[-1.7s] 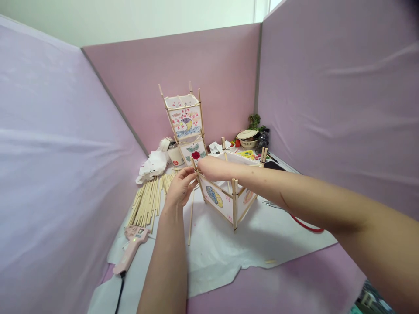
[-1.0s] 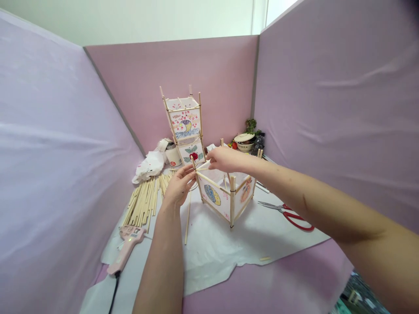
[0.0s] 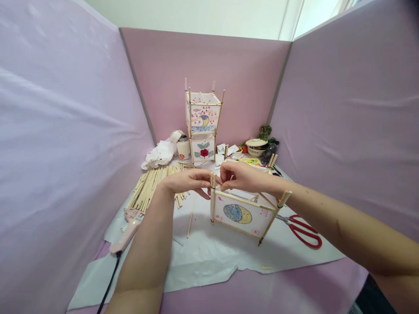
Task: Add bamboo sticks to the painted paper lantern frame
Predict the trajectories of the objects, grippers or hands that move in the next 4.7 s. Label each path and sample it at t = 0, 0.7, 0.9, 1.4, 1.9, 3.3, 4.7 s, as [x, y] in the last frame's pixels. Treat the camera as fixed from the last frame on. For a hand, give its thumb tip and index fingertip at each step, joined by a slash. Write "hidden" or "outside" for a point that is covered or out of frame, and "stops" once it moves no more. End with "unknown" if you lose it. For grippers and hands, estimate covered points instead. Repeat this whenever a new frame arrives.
painted paper lantern frame with moon and orange drawings: [244, 208] [257, 212] [258, 210] [256, 208] [255, 208] [241, 201] [238, 198]
thin bamboo cross-brace stick: hidden [246, 191] [246, 191] hidden hidden [240, 179] [242, 176]
left hand: [212, 186]/[221, 185] [236, 196]/[233, 208] [236, 198]/[231, 210] [227, 197]/[226, 204] [228, 199]/[226, 203] [214, 219]/[213, 209] [206, 218]/[207, 203]
right hand: [220, 189]/[225, 181] [236, 202]/[245, 196] [236, 201]/[242, 197] [235, 195]/[237, 201] [235, 197]/[236, 202] [272, 193]/[265, 182] [304, 193]/[296, 180]

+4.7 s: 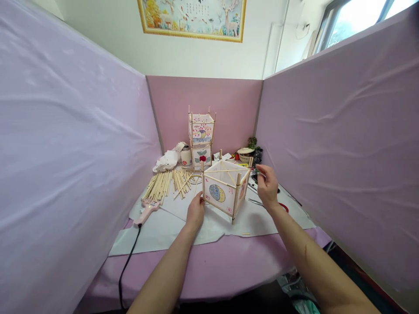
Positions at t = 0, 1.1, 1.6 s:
right hand: [261, 174]/[256, 167] [232, 158]/[226, 157] [249, 193]/[244, 181]

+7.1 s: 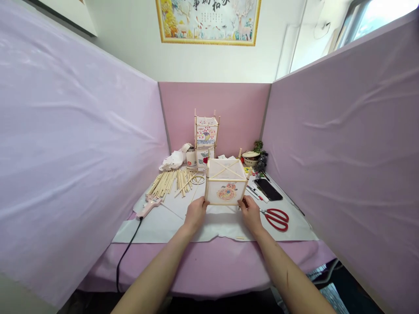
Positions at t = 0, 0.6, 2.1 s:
left hand: [206, 203]/[207, 206] [208, 206]/[208, 198] [208, 213]/[208, 198]
right hand: [240, 201]/[238, 202] [237, 203]/[240, 195] [244, 209]/[244, 202]

